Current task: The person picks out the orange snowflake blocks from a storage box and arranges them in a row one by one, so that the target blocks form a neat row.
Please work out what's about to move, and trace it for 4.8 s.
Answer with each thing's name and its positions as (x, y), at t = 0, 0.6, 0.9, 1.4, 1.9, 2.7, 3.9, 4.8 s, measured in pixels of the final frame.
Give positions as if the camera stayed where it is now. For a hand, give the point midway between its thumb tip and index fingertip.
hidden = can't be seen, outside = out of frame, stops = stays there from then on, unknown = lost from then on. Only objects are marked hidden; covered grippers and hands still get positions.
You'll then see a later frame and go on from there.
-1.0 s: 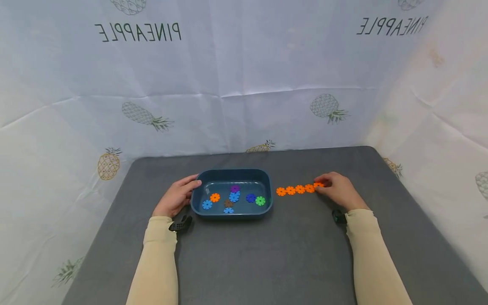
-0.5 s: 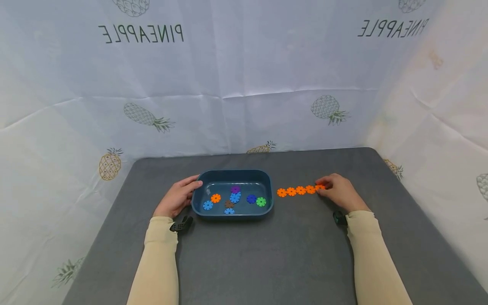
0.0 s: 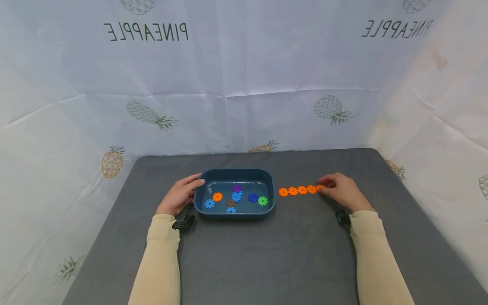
orange snowflake block: (217, 197) (217, 197) (217, 197) (217, 197) (216, 197) (217, 197) (244, 178) (324, 185)
right hand: (320, 188) (272, 173) (238, 174) (211, 195) (210, 201) (210, 201) (240, 180) (323, 187)

